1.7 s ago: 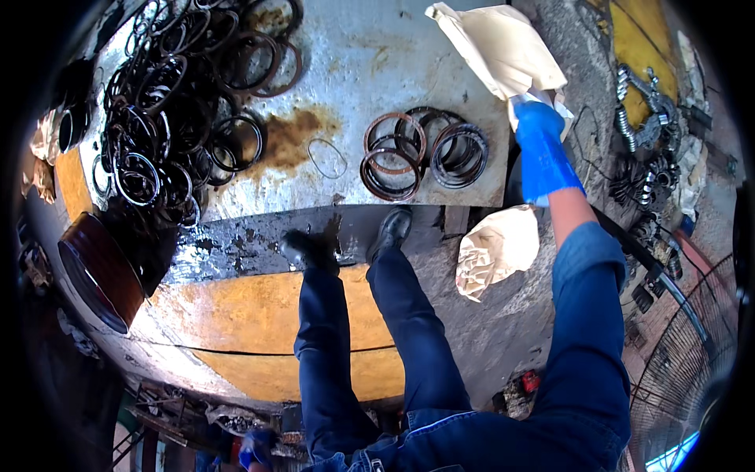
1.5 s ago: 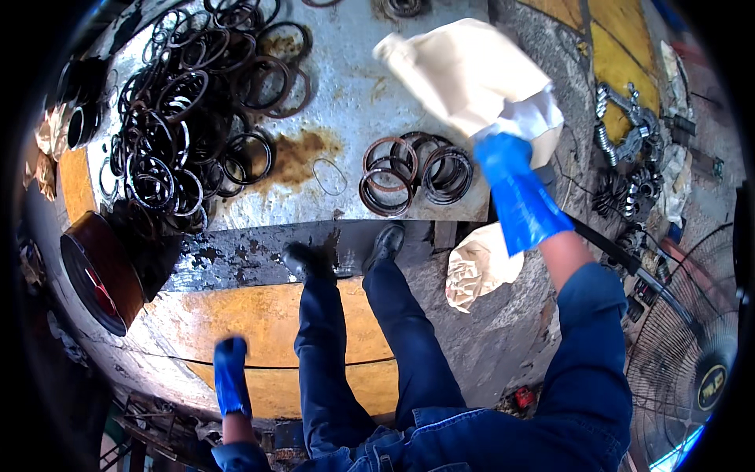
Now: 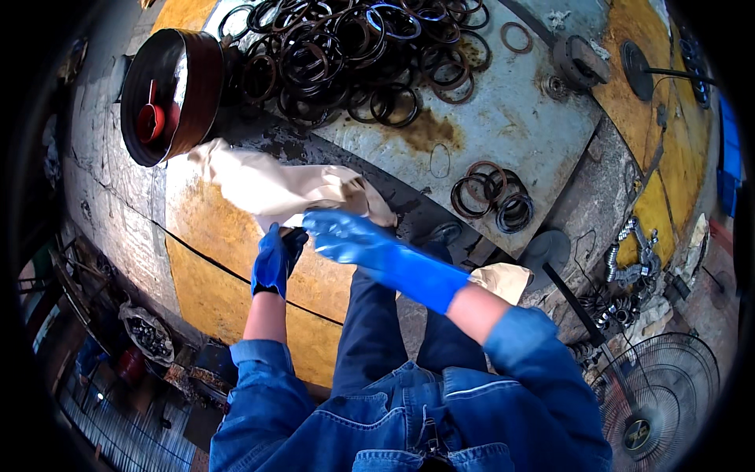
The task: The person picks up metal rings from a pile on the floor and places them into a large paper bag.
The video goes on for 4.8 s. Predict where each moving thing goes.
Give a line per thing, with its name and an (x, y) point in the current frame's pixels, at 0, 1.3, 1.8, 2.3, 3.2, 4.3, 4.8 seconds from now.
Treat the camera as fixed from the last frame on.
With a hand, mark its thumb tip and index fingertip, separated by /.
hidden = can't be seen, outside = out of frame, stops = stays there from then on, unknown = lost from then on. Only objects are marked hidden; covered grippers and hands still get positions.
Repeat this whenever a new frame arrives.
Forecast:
large paper bag: (289, 189) (211, 239) (228, 241) (245, 197) (254, 162) (255, 171) (262, 163)
left hand: (281, 223)/(293, 226) (211, 272)/(223, 272) (226, 274)/(239, 274) (249, 218)/(261, 221) (246, 194)/(254, 192) (251, 204)/(255, 201) (254, 204)/(257, 200)
right hand: (318, 247)/(308, 215) (497, 338)/(497, 337) (424, 337)/(405, 322) (424, 297)/(428, 299) (323, 178)/(323, 181) (284, 205)/(273, 205) (262, 199)/(256, 200)

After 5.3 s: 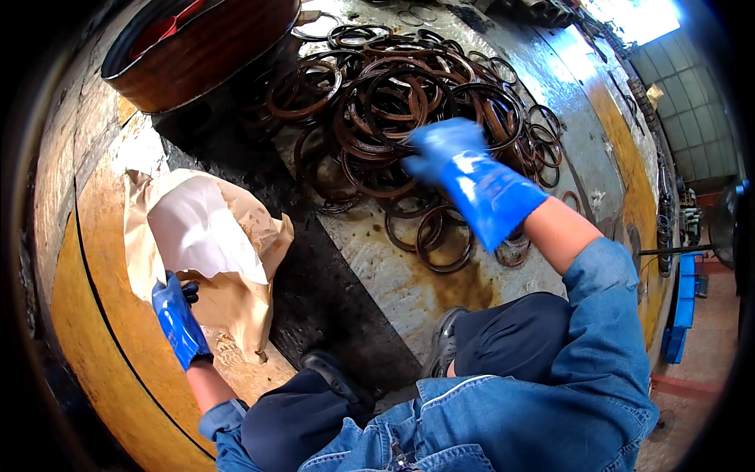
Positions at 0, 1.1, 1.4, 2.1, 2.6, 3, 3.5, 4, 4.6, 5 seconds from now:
large paper bag: (210, 248) (235, 258) (239, 258) (226, 284) (221, 285) (207, 293) (213, 280) (238, 272) (235, 267) (231, 271)
bunch of rusty metal rings: (399, 109) (497, 91) (415, 177) (329, 287) (282, 272) (264, 301) hidden hidden hidden hidden
left hand: (170, 269)/(180, 277) (220, 268)/(219, 271) (219, 266)/(219, 272) (209, 296)/(205, 306) (213, 295)/(203, 304) (203, 310)/(201, 318) (194, 307)/(196, 317) (218, 279)/(218, 293) stops
right hand: (411, 176)/(419, 158) (532, 82)/(522, 83) (447, 141)/(424, 144) (335, 310)/(326, 295) (310, 318)/(302, 309) (288, 316)/(284, 313) (203, 301)/(197, 292) (393, 245)/(393, 243) (398, 138)/(394, 108) (415, 155)/(389, 101)

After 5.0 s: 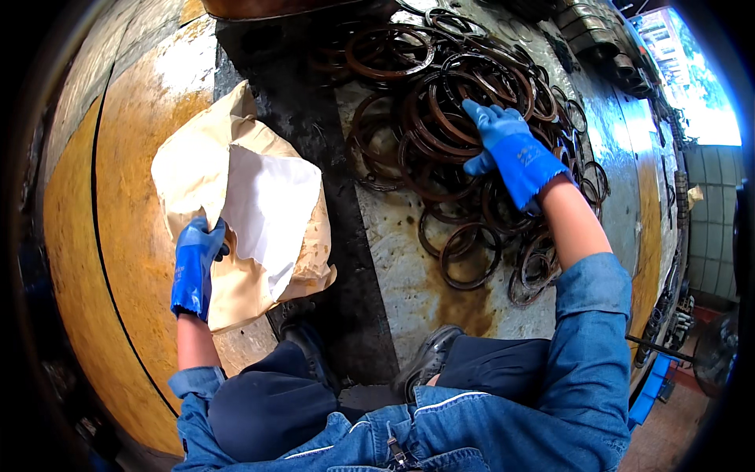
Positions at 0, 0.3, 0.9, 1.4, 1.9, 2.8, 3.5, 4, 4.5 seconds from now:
large paper bag: (244, 206) (250, 203) (248, 206) (246, 202) (239, 215) (247, 237) (270, 211) (233, 227) (230, 235)
bunch of rusty metal rings: (454, 112) (465, 109) (455, 120) (450, 101) (249, 164) (226, 153) (241, 161) (241, 161) hidden
pair of rusty metal rings: hidden hidden hidden (391, 204) (391, 204) (391, 204) (391, 204) (398, 214) (255, 207)
left hand: (227, 216)/(221, 231) (229, 213)/(225, 226) (227, 214)/(222, 229) (227, 215)/(224, 227) (224, 222)/(224, 234) (206, 225)/(197, 237) (215, 208)/(206, 223) (198, 234)/(192, 246) (193, 235)/(191, 248)
right hand: (479, 161)/(474, 99) (482, 157)/(481, 110) (476, 170)/(473, 152) (487, 82)/(474, 81) (274, 222)/(268, 205) (217, 195)/(219, 190) (405, 243)/(390, 230) (420, 253)/(412, 251) (308, 247)/(304, 243)

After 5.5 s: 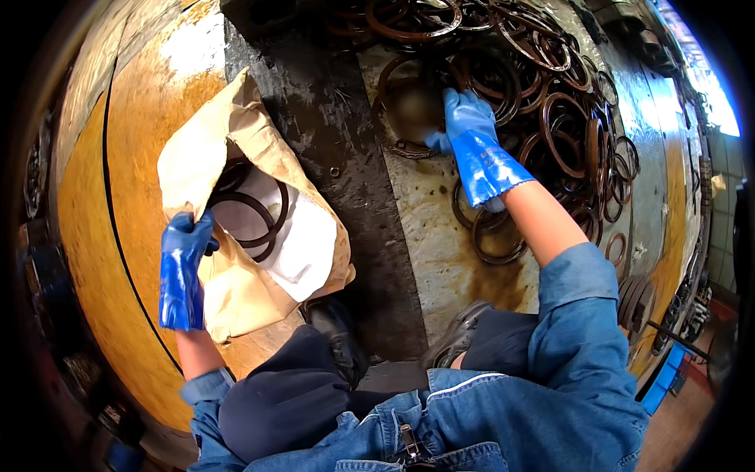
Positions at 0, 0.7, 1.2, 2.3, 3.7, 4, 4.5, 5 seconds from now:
large paper bag: (250, 212) (248, 212) (247, 222) (249, 204) (241, 208) (244, 214) (236, 202) (236, 202)
bunch of dark metal rings: (419, 100) (411, 104) (285, 176) hidden hidden hidden hidden hidden
stack of rusty metal rings: hidden hidden hidden (401, 136) (555, 138) (560, 134) (364, 210) (343, 216)
left hand: (208, 213)/(205, 229) (218, 218)/(216, 230) (214, 220)/(214, 236) (223, 212)/(218, 224) (219, 210)/(215, 224) (214, 218)/(209, 235) (326, 191)/(331, 196) (342, 200)/(340, 208)
right hand: (428, 133)/(443, 95) (418, 132)/(415, 122) (311, 215)/(304, 211) (410, 174)/(410, 173) (562, 161)/(571, 157) (558, 161)/(549, 149) (357, 230)/(353, 218) (369, 226)/(362, 225)

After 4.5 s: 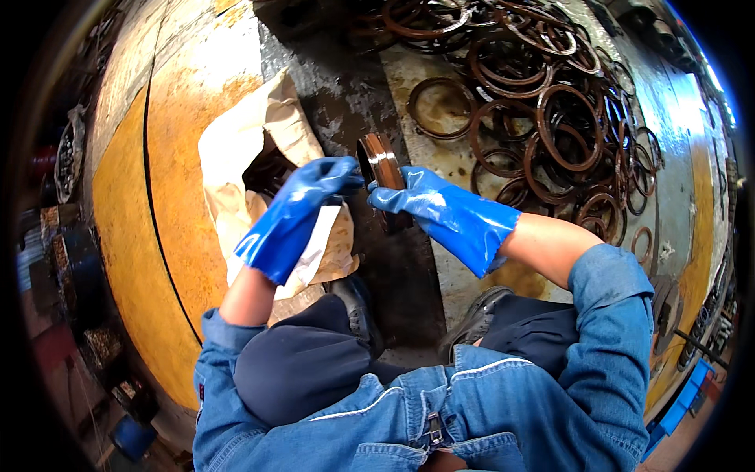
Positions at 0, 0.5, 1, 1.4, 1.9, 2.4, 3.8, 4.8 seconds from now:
stack of rusty metal rings: (382, 179) (364, 185) stops
thin metal ring: hidden (389, 180) (583, 329) (578, 334) (573, 340) (567, 346) hidden hidden
small rusty metal ring: hidden hidden (599, 221) (599, 221) (597, 220) (638, 241) hidden hidden
pair of large rusty rings: hidden hidden (575, 129) (575, 129) (575, 129) (575, 129) (507, 134) (393, 176)
left hand: (347, 159)/(353, 168) (363, 170)/(363, 180) (334, 174)/(351, 174) (341, 170)/(349, 175) (348, 176)/(357, 182) (341, 172)/(350, 179) (365, 175)/(372, 183) (367, 172)/(371, 183)
right hand: (375, 195)/(374, 188) (385, 192)/(382, 196) (575, 339)/(574, 343) (557, 356)/(562, 360) (563, 226)/(578, 234) (614, 234)/(616, 242) (536, 122)/(519, 122) (380, 194)/(384, 195)

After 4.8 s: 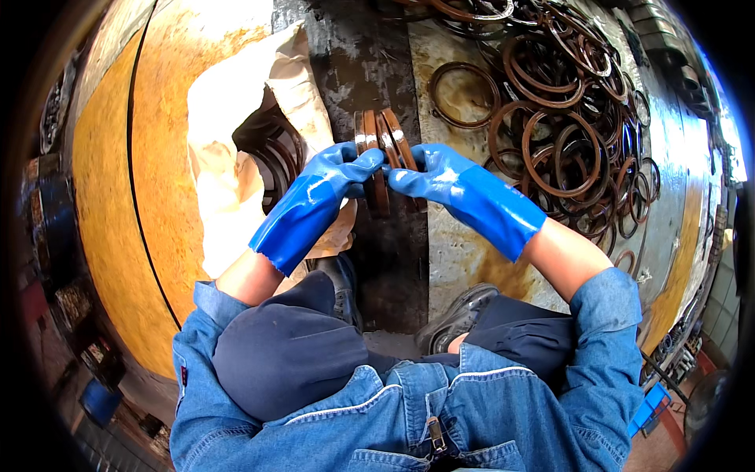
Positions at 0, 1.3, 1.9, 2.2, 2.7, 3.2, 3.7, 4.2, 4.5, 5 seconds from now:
large paper bag: (262, 151) (262, 151) (262, 151) (262, 151) (257, 159) (256, 161) (259, 151) (252, 151) (243, 148) (260, 154)
stack of rusty metal rings: (372, 163) (371, 160) (377, 142) (348, 115) (286, 163) (242, 171) (231, 185) (265, 177) stops
pair of large rusty rings: (401, 156) (600, 203) hidden hidden hidden hidden hidden hidden hidden hidden
large rusty metal ring: (562, 153) (562, 153) (562, 153) (562, 153) (562, 153) (562, 153) (562, 153) (562, 153) (552, 163) (563, 173)
left hand: (380, 150)/(379, 160) (369, 152)/(375, 154) (381, 147)/(362, 144) (253, 132)/(214, 110) (211, 163)/(195, 168) (208, 157)/(196, 174) (199, 143)/(199, 162) (177, 116)/(177, 138) (169, 101)/(171, 121) (214, 135)/(211, 154)
right hand: (395, 179)/(393, 178) (599, 218)/(588, 218) (360, 184)/(356, 168) (335, 186)/(334, 171) (323, 206)/(320, 203) (258, 211)/(251, 204) (263, 215)/(264, 206) (576, 168)/(585, 157) (543, 185)/(555, 178) (555, 177)/(553, 169)

